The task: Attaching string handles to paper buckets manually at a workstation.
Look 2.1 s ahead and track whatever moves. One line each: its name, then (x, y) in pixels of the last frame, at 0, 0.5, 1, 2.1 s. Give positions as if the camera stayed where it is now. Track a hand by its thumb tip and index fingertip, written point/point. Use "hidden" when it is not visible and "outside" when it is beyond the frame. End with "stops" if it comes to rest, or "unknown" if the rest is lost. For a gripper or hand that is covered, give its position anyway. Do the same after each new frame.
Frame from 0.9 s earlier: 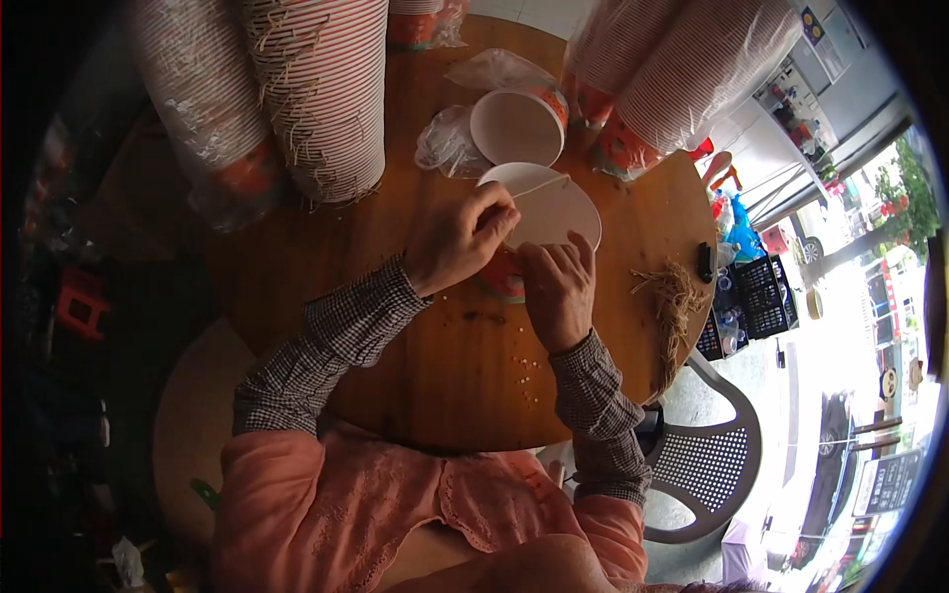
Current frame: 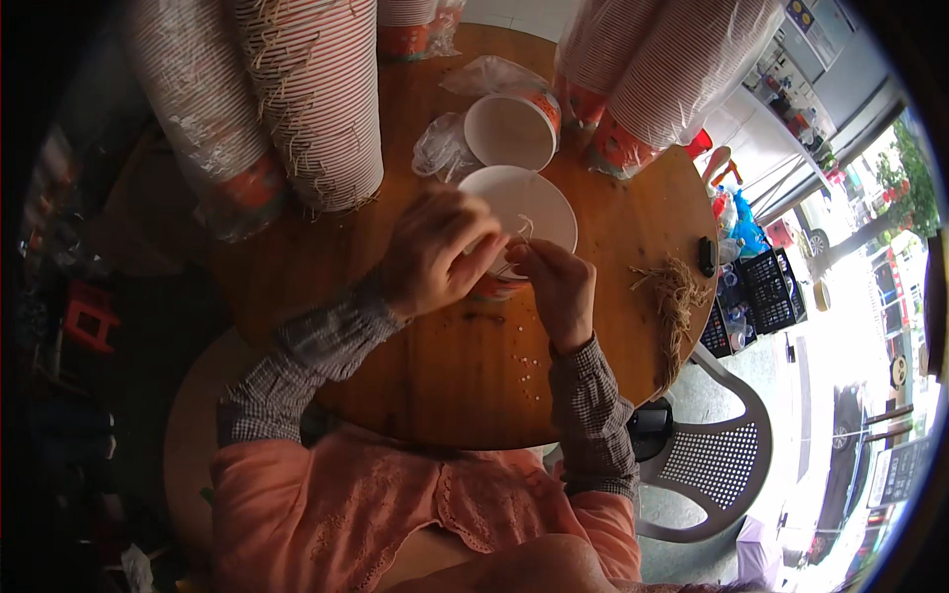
white and orange paper bucket: (515, 227) (516, 225) (525, 228) (553, 258)
tan string handle: (525, 227) (523, 205) (531, 210) (545, 250)
left hand: (507, 239)/(500, 229) (511, 260)/(505, 236) (514, 237)/(517, 234) (529, 252)/(537, 248)
right hand: (520, 250)/(516, 241) (520, 241)/(515, 230) (543, 239)/(540, 226) (550, 238)/(547, 229)

